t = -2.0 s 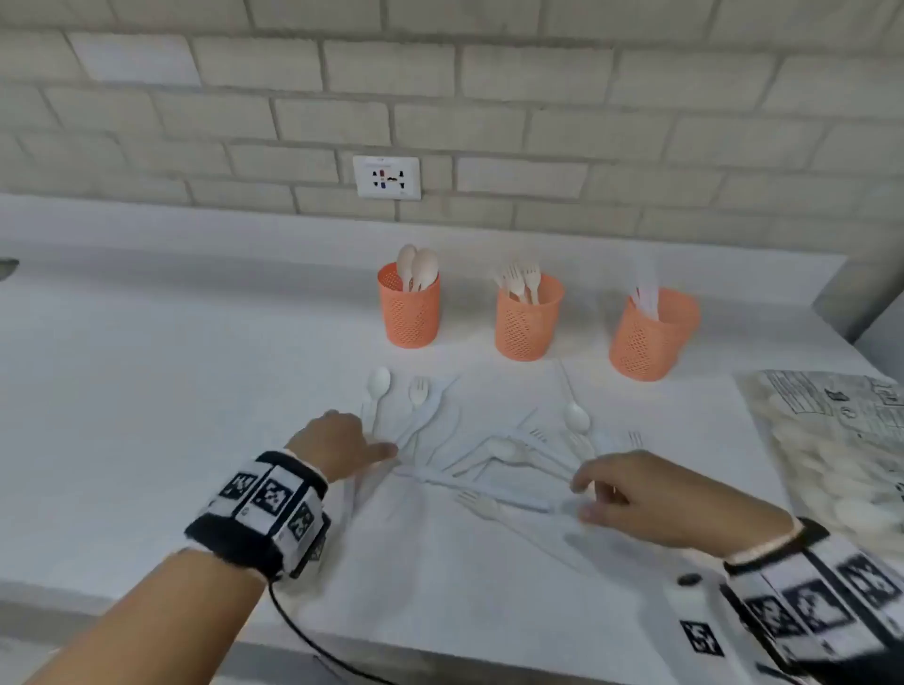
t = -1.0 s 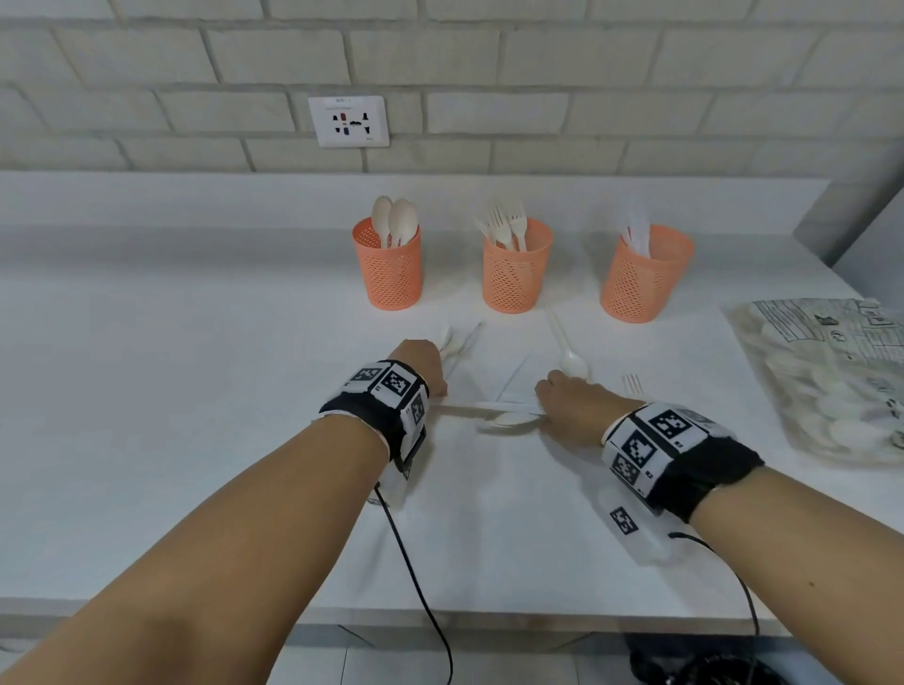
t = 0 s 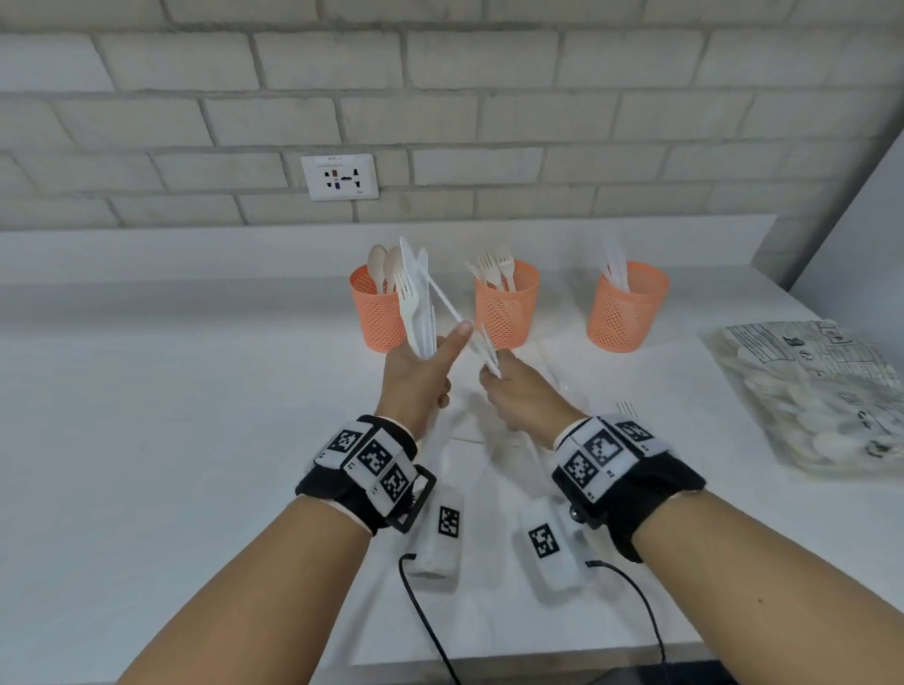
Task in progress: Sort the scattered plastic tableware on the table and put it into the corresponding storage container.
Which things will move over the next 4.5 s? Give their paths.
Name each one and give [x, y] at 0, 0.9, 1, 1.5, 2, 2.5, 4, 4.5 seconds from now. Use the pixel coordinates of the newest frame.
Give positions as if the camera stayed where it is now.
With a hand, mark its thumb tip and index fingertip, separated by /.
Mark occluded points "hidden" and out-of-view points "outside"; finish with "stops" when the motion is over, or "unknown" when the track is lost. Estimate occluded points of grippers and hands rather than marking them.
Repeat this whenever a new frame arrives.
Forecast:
bunch of mixed white plastic cutlery: [418, 314] [413, 329] [417, 327] [414, 336] [481, 320] [510, 301] [469, 300] [464, 296]
white plastic knife: hidden hidden hidden [504, 396] [525, 342] [651, 235] hidden hidden
white plastic knives: hidden hidden hidden hidden hidden hidden [552, 387] [557, 369]
left hand: [468, 322]/[450, 348] [442, 326]/[434, 335] [443, 325]/[436, 335] [449, 348]/[439, 349] [520, 316]/[529, 320] [535, 300]/[533, 295] [490, 292]/[492, 294] [483, 290]/[478, 289]
right hand: [482, 368]/[477, 366] [472, 423]/[489, 434] [476, 432]/[486, 437] [513, 407]/[512, 394] [517, 318]/[501, 317] [647, 217]/[645, 231] [538, 360]/[531, 363] [542, 352]/[533, 352]

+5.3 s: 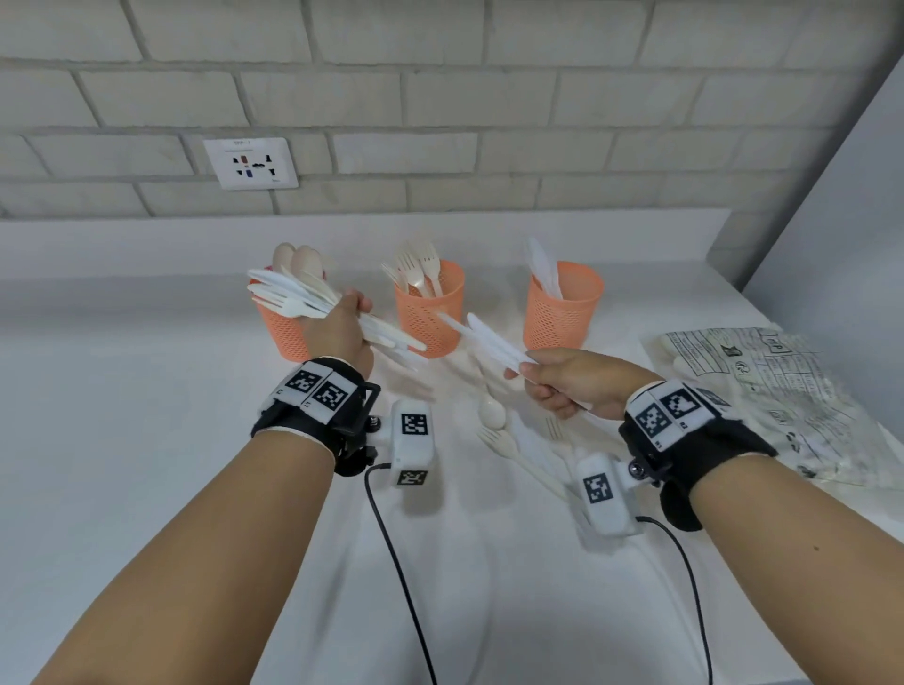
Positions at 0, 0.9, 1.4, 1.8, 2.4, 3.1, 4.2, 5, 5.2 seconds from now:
bunch of mixed white plastic cutlery: [322, 304] [443, 311] [442, 302] [443, 310] [435, 305] [440, 288] [405, 279] [370, 270] [387, 277]
white plastic knives: [494, 346] [542, 265] hidden hidden hidden hidden hidden hidden hidden
few white plastic knives: hidden hidden [435, 274] [449, 284] [471, 300] [570, 208] hidden hidden hidden
white plastic knife: hidden hidden hidden hidden hidden hidden hidden [483, 332] [548, 225]
left hand: [355, 298]/[346, 284] [476, 320]/[476, 321] [476, 327]/[470, 280] [485, 330]/[482, 300] [454, 287]/[481, 292] [459, 306]/[471, 311] [438, 267]/[438, 273] [402, 253]/[407, 270] [416, 264]/[422, 281]
right hand: [516, 366]/[501, 379] [542, 236]/[555, 217] [445, 289]/[453, 295] [442, 287]/[448, 309] [457, 287]/[443, 298] [591, 166]/[585, 150] [461, 363]/[438, 311] [517, 354]/[503, 363] [558, 271]/[548, 280]

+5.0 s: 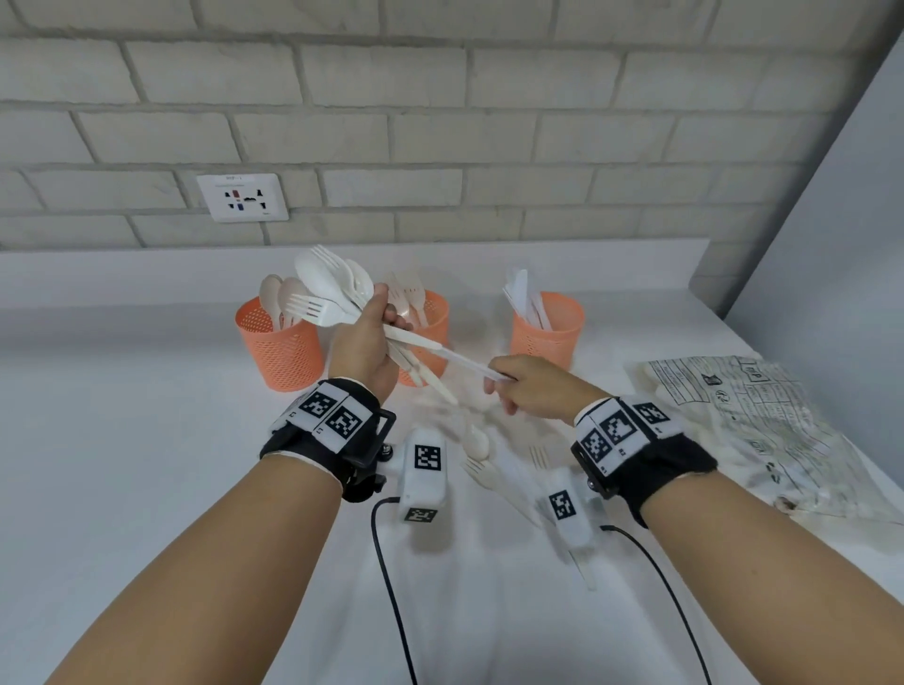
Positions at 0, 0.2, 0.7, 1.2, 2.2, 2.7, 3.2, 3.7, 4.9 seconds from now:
bunch of mixed white plastic cutlery: [353, 304] [370, 310] [429, 338] [433, 331] [336, 327] [316, 314] [296, 303] [293, 311] [277, 293]
white plastic knife: [466, 363] [527, 259] [519, 297] hidden hidden hidden hidden hidden hidden
bunch of white plastic forks: hidden hidden hidden hidden [371, 261] [329, 289] [435, 241] [399, 300] [399, 300]
left hand: [386, 286]/[390, 303] [399, 297]/[404, 314] [459, 339]/[470, 336] [465, 328]/[479, 322] [361, 333]/[358, 326] [331, 332]/[341, 329] [302, 331]/[301, 321] [314, 319]/[325, 339] [303, 336]/[239, 279]
right hand: [499, 385]/[485, 394] [538, 303]/[528, 312] [537, 288]/[542, 263] [452, 284]/[443, 301] [361, 239]/[358, 240] [306, 310]/[320, 326] [442, 220]/[446, 208] [384, 260]/[402, 234] [303, 239]/[295, 239]

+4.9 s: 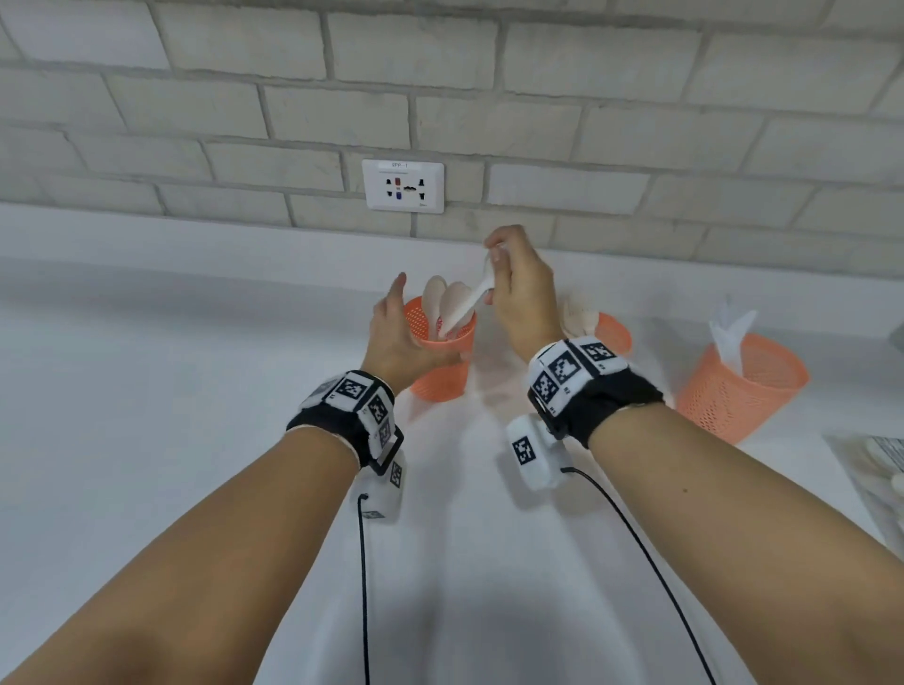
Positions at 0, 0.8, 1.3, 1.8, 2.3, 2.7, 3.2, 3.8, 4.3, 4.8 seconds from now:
bunch of mixed white plastic cutlery: [463, 304] [457, 323] [457, 323] [457, 323] [457, 323] hidden hidden hidden hidden hidden
white plastic spoon: [681, 501] [681, 501] [681, 501] [658, 515] [707, 449] [704, 423] [700, 388] [695, 343] [654, 336] [562, 337]
white plastic fork: hidden hidden hidden [672, 549] [727, 446] [647, 371] [650, 371] [624, 352] [590, 336] [640, 258]
white plastic fork: hidden hidden hidden [730, 560] [746, 463] [674, 388] [692, 396] [671, 385] [619, 348] [624, 262]
white plastic knife: hidden hidden hidden hidden [738, 432] [693, 369] [693, 363] [730, 332] hidden hidden
left hand: [472, 350]/[405, 277] [598, 373]/[583, 375] [697, 586]/[656, 537] [619, 478]/[627, 471] [654, 448]/[645, 450] [749, 409]/[722, 429] [708, 391]/[731, 426] [678, 360]/[680, 384] [650, 345]/[661, 351] [551, 350]/[571, 358]
right hand: [500, 247]/[487, 245] [628, 407]/[634, 421] [733, 640]/[785, 614] [768, 593]/[775, 601] [760, 505]/[738, 500] [681, 458]/[683, 409] [721, 399]/[700, 402] [787, 344]/[789, 314] [634, 386]/[613, 367] [623, 295]/[610, 291]

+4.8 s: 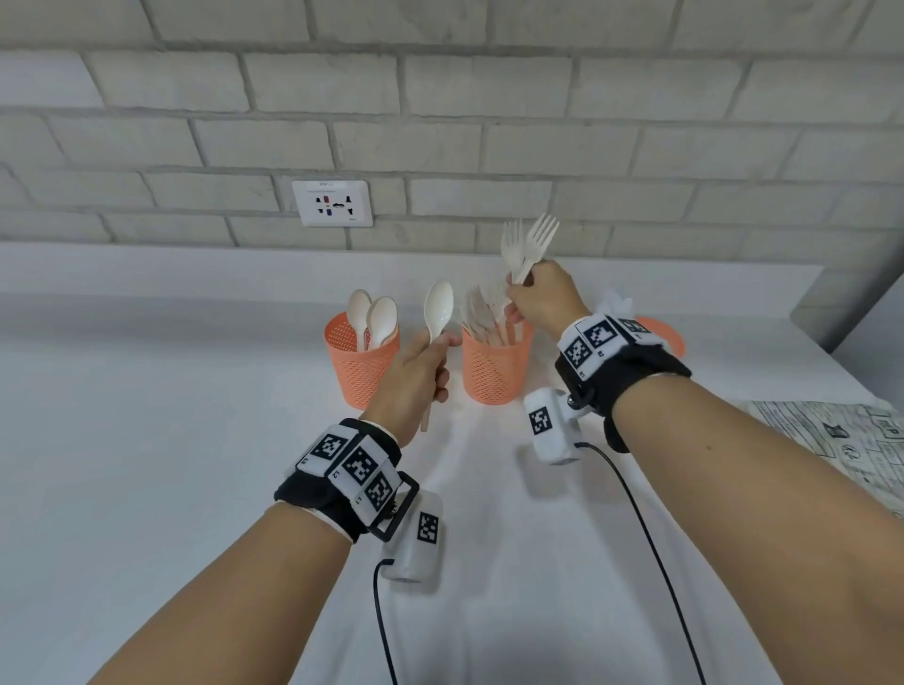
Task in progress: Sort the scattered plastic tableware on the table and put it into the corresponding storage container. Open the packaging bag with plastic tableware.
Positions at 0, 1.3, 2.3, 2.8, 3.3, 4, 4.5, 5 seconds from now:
clear printed plastic cutlery bag: [836, 441] [836, 441] outside outside [546, 534] [450, 599] [458, 601] [426, 627]
white plastic spoon: [436, 322] [370, 321] hidden hidden hidden hidden hidden hidden
left hand: [444, 337]/[461, 343] [384, 355]/[319, 308] [871, 596]/[838, 542] [830, 634]/[804, 645] [480, 385]/[445, 380] [392, 479]/[395, 542] [361, 442]/[373, 462] [343, 447]/[344, 433]
right hand: [516, 287]/[507, 285] [379, 320]/[372, 280] outside [878, 548]/outside [601, 529]/[594, 508] [529, 538]/[524, 533] [585, 486]/[576, 491] [476, 517]/[474, 540]

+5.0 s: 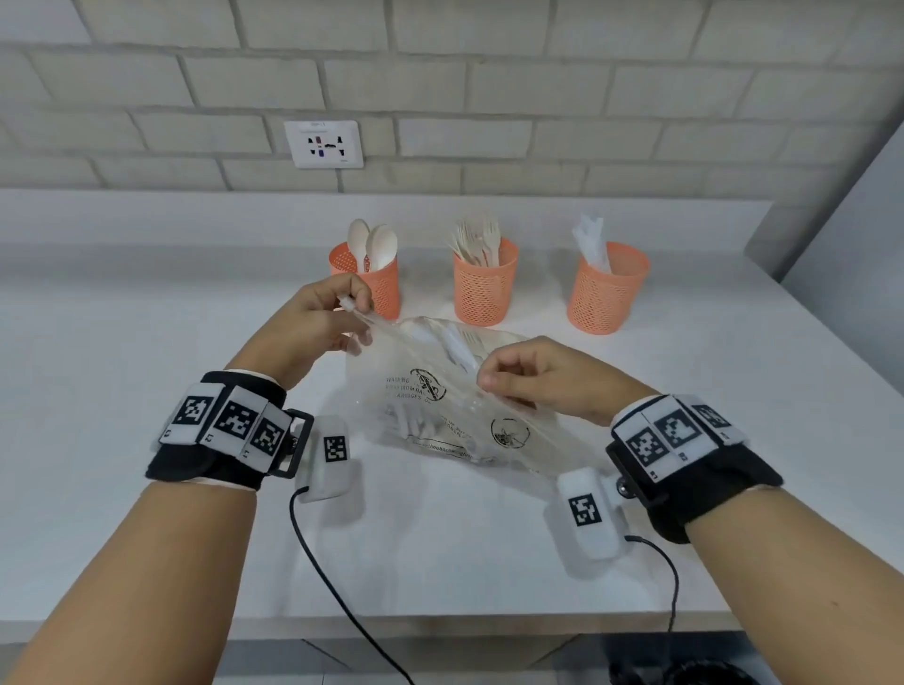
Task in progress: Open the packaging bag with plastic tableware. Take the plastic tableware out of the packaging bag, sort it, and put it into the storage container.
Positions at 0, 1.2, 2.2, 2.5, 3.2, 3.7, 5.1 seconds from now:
clear printed plastic cutlery bag: [452, 398] [474, 385] [511, 378] [525, 398] [512, 391] [502, 396] [511, 404]
thick bundle of white plastic cutlery: hidden hidden hidden hidden [517, 374] [514, 390] [594, 368]
left hand: [363, 331]/[365, 316] [401, 401]/[442, 368] [445, 382]/[458, 361] [485, 341]/[466, 340] [490, 372]/[515, 318] [498, 376]/[529, 317] [529, 407]/[473, 306]
right hand: [477, 379]/[476, 396] [553, 359]/[540, 356] [585, 356]/[567, 350] [579, 365]/[574, 354] [518, 384]/[533, 364] [525, 384]/[532, 380] [615, 417]/[574, 365]

